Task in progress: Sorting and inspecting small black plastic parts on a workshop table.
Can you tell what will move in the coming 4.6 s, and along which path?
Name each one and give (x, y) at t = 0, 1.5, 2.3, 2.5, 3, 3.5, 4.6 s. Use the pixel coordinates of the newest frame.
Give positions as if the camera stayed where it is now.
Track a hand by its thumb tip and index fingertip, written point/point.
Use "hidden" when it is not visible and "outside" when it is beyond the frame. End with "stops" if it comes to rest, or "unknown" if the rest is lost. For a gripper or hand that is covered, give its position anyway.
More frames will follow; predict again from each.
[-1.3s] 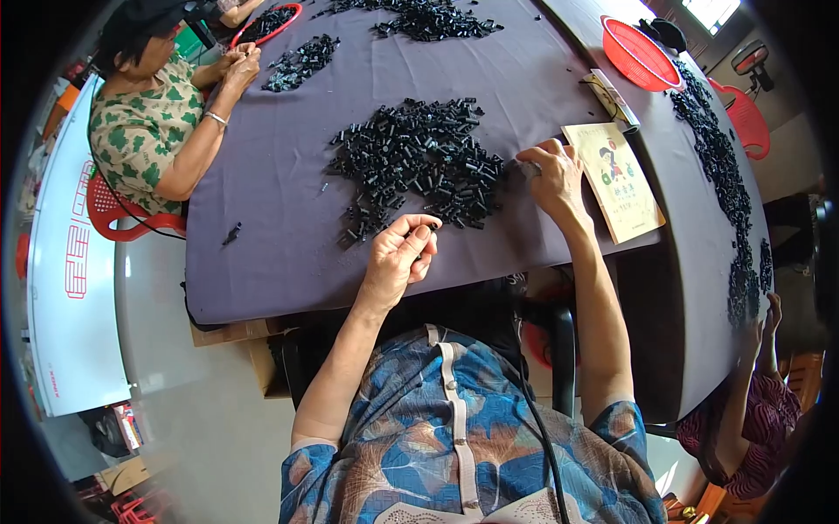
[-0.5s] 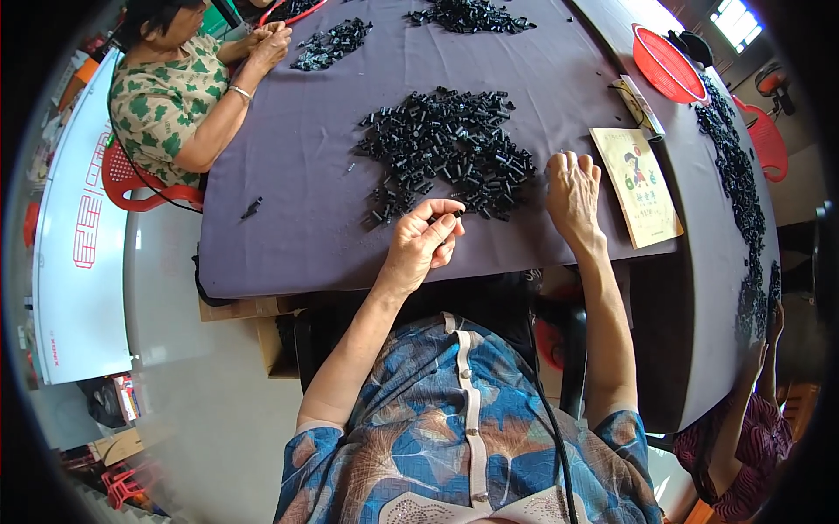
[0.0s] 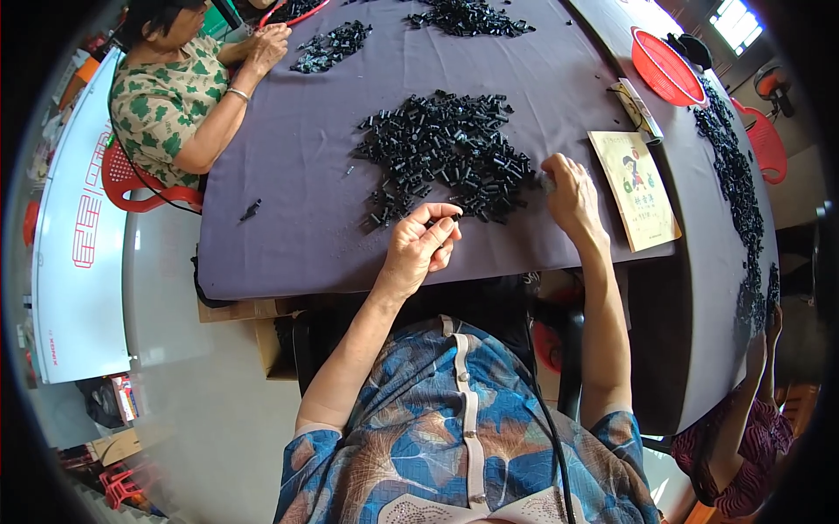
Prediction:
handful of small black plastic parts: (451, 219) (459, 228) (426, 233) (411, 224) (417, 225) (416, 224) (440, 242)
left hand: (448, 221)/(458, 213) (453, 225)/(464, 221) (422, 235)/(432, 227) (405, 226)/(417, 218) (416, 228)/(426, 217) (415, 226)/(423, 215) (433, 239)/(441, 229)
right hand: (557, 184)/(547, 169) (482, 239)/(473, 220) (475, 243)/(476, 231) (488, 236)/(475, 219) (466, 216)/(455, 201) (461, 217)/(457, 210) (458, 256)/(456, 239)

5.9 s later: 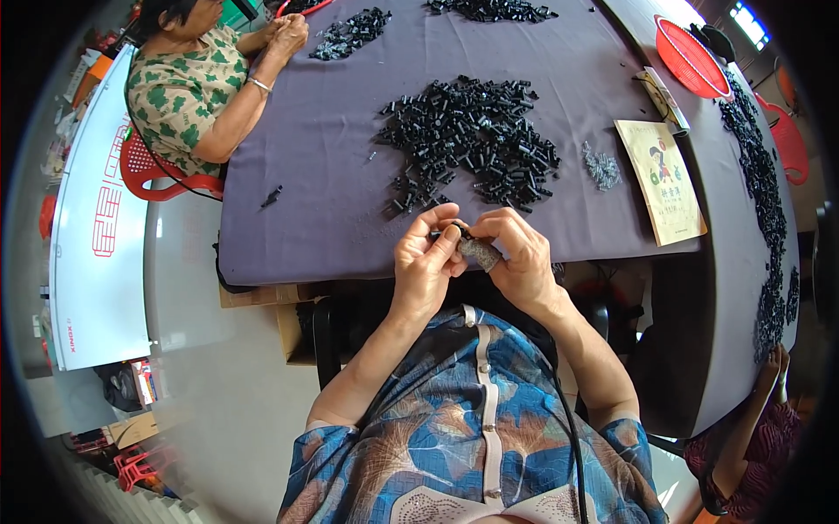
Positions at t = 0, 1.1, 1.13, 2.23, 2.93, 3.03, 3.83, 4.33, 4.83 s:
handful of small black plastic parts: (459, 234) (470, 247) (470, 247) (278, 242) hidden hidden hidden hidden hidden
left hand: (452, 227)/(452, 207) (467, 242)/(460, 212) (467, 242)/(459, 212) (274, 237)/(279, 224) (308, 326)/(312, 324) (310, 328)/(312, 324) (263, 305)/(253, 296) (359, 246)/(368, 241) (403, 238)/(410, 234)
right hand: (482, 247)/(476, 229) (464, 274)/(469, 234) (464, 273)/(469, 236) (486, 233)/(483, 208) (489, 231)/(483, 216) (491, 233)/(482, 218) (484, 239)/(477, 222) (583, 198)/(578, 182) (609, 201)/(603, 189)

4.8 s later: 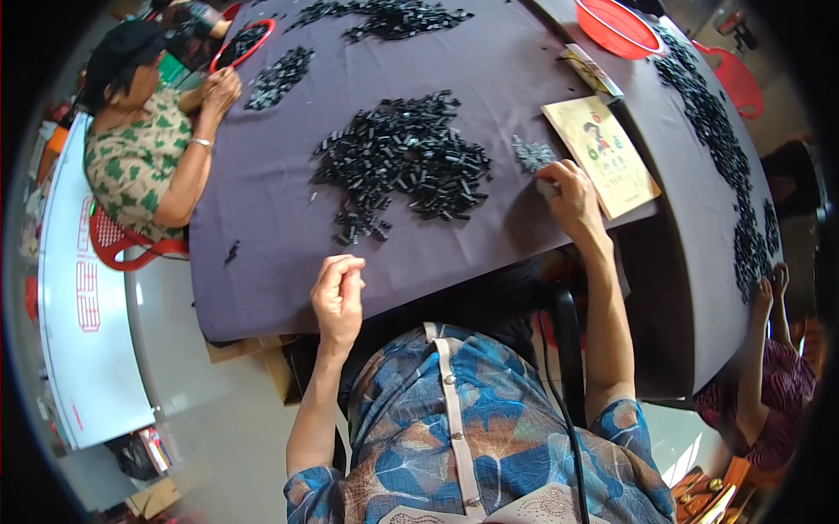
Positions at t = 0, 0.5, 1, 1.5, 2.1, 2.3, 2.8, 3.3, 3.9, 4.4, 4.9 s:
handful of small black plastic parts: hidden (364, 233) (364, 233) (372, 231) (373, 222) (376, 212) hidden hidden hidden hidden hidden
left hand: (355, 269)/(360, 264) (360, 260)/(363, 255) (394, 235)/(376, 224) (389, 235)/(377, 229) (370, 220)/(370, 214) (376, 210)/(377, 203) (388, 204)/(382, 196) (387, 203)/(381, 198) (390, 204)/(386, 201) (408, 252)/(406, 214) (405, 258)/(405, 203)
right hand: (550, 187)/(541, 177) (548, 189)/(543, 183) (552, 193)/(541, 179) (516, 182)/(500, 162) (517, 190)/(504, 167) (516, 190)/(502, 167) (507, 189)/(500, 171) (506, 191)/(499, 174) (481, 189)/(488, 181) (432, 258)/(413, 242) (431, 259)/(422, 246)

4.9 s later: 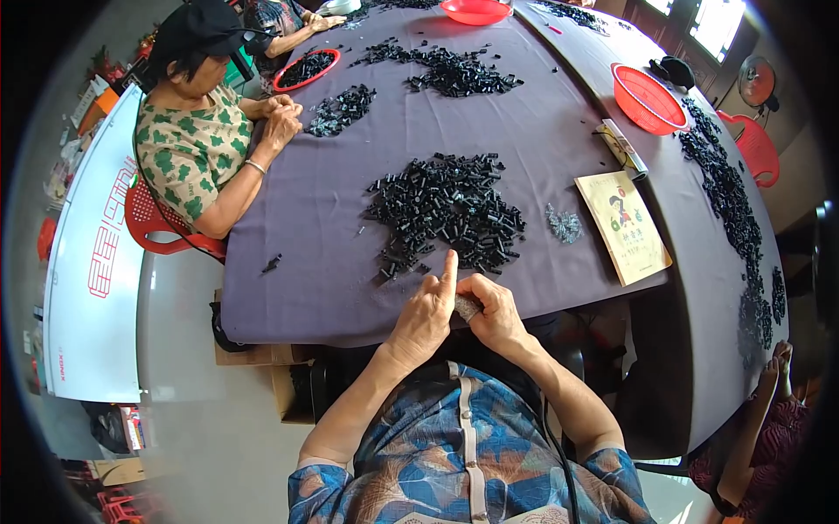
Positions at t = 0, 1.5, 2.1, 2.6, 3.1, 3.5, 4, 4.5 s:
left hand: (438, 300)/(448, 250) (448, 304)/(466, 263) (448, 301)/(461, 279) (451, 308)/(457, 287) (452, 314)/(460, 286) (448, 314)/(456, 287) (455, 323)/(458, 284) (439, 314)/(440, 302)
right hand: (462, 305)/(457, 291) (458, 309)/(456, 293) (462, 306)/(464, 298) (460, 302)/(461, 301) (464, 314)/(470, 305) (470, 314)/(463, 302) (471, 315)/(464, 302) (461, 309)/(449, 290)

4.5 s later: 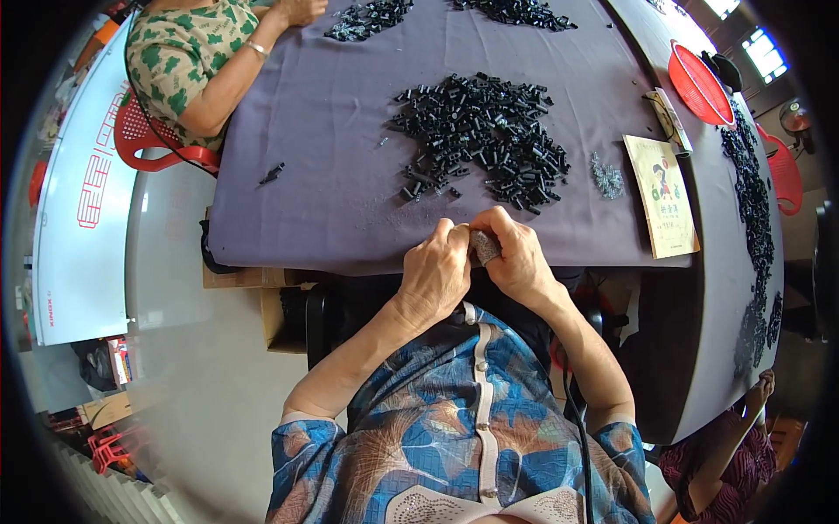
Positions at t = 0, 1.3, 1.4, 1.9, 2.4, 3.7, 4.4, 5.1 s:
left hand: (462, 249)/(464, 235) (453, 225)/(454, 213) (453, 229)/(454, 216) (457, 237)/(461, 221) (484, 249)/(459, 205) (450, 219)/(441, 225) (451, 223)/(446, 229) (480, 223)/(470, 229)
right hand: (488, 247)/(479, 223) (475, 230)/(468, 211) (476, 235)/(471, 214) (465, 252)/(463, 238) (459, 262)/(458, 248) (474, 248)/(466, 227) (470, 244)/(465, 234) (487, 238)/(488, 227)

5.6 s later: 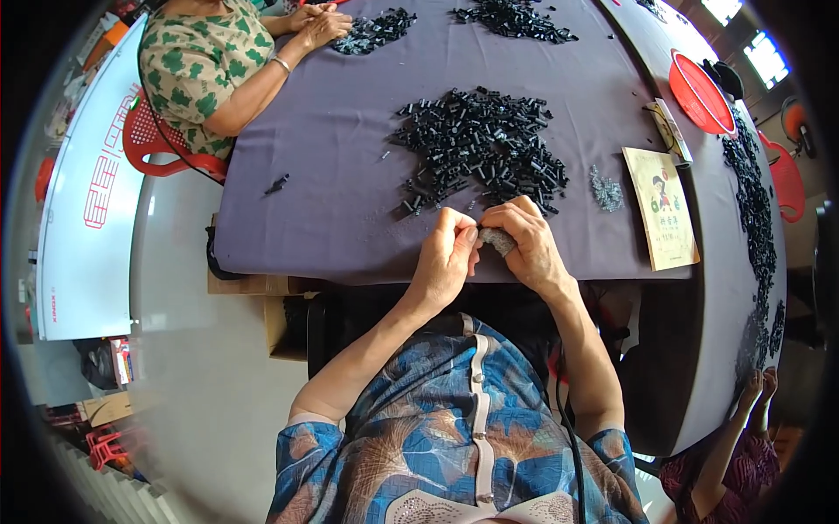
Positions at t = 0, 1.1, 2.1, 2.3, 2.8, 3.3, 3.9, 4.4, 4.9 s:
handful of small black plastic parts: hidden (460, 251) (462, 255) (465, 253) (466, 253) (460, 258) (433, 253) (330, 294) hidden
left hand: (475, 225)/(472, 232) (479, 245)/(471, 225) (455, 246)/(454, 230) (455, 247)/(457, 227) (456, 247)/(455, 226) (448, 250)/(448, 229) (429, 235)/(431, 225) (338, 267)/(340, 272) (274, 319)/(278, 312)
right hand: (499, 238)/(488, 224) (469, 269)/(471, 240) (462, 268)/(461, 242) (460, 268)/(461, 243) (460, 269)/(460, 242) (461, 273)/(455, 249) (497, 241)/(508, 197) (542, 219)/(533, 198) (533, 216)/(525, 200)

